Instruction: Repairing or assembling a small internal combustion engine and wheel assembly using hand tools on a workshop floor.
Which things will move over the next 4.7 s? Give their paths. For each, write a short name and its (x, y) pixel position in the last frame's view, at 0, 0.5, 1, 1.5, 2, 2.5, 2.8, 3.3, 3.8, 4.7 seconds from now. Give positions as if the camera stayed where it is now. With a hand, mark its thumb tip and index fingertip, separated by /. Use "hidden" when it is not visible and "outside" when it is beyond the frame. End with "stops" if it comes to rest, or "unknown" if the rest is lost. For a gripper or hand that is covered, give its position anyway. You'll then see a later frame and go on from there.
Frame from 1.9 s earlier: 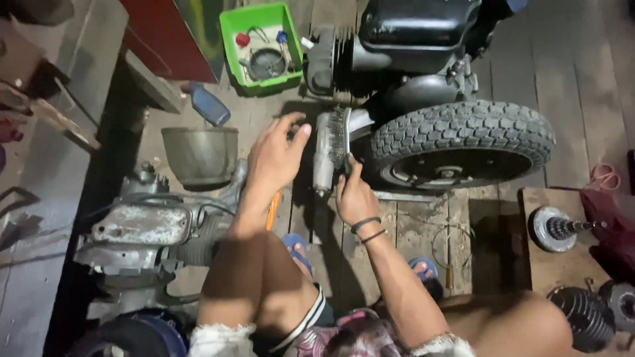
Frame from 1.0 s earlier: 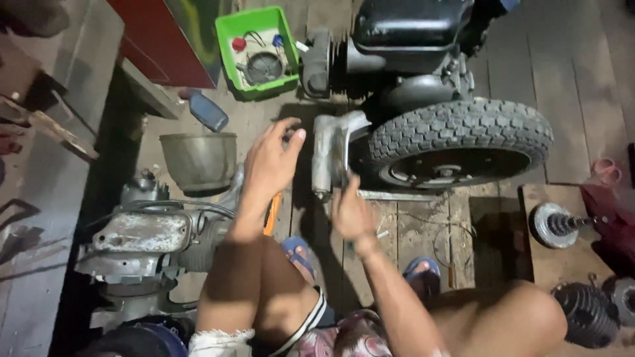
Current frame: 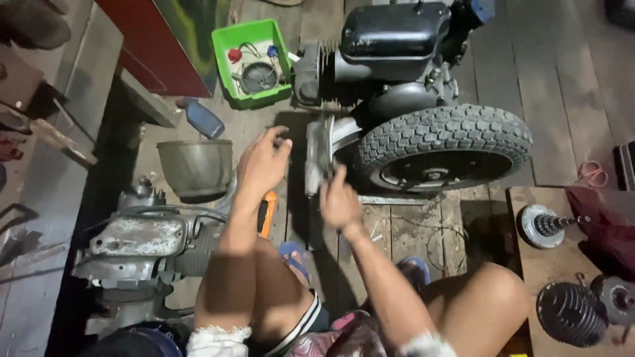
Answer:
wire brush: (328, 149) (333, 145) (330, 165) (333, 137) (332, 173) (333, 174) (320, 135) (331, 166) (323, 155) (313, 128)
right hand: (325, 185)/(334, 170) (331, 181)/(339, 166) (327, 203)/(336, 185) (330, 172)/(341, 155) (331, 210)/(337, 191) (337, 214)/(343, 197) (334, 176)/(330, 151) (346, 207)/(342, 183) (338, 193)/(334, 172) (337, 158)/(327, 141)

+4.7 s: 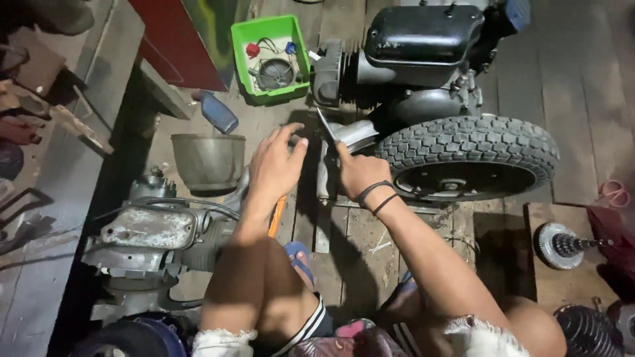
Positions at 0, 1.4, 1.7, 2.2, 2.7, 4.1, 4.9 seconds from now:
wire brush: (330, 135) (340, 148) (333, 136) (336, 140) (318, 160) (345, 174) (324, 169)
left hand: (303, 143)/(301, 129) (292, 151)/(293, 137) (294, 152)/(297, 138) (296, 151)/(295, 137) (286, 144)/(287, 130) (281, 147)/(276, 134) (283, 148)/(273, 137)
right hand: (352, 167)/(343, 148) (365, 187)/(351, 162) (352, 172)/(342, 147) (355, 180)/(344, 150) (359, 186)/(339, 174) (390, 197)/(359, 179) (367, 192)/(343, 177)

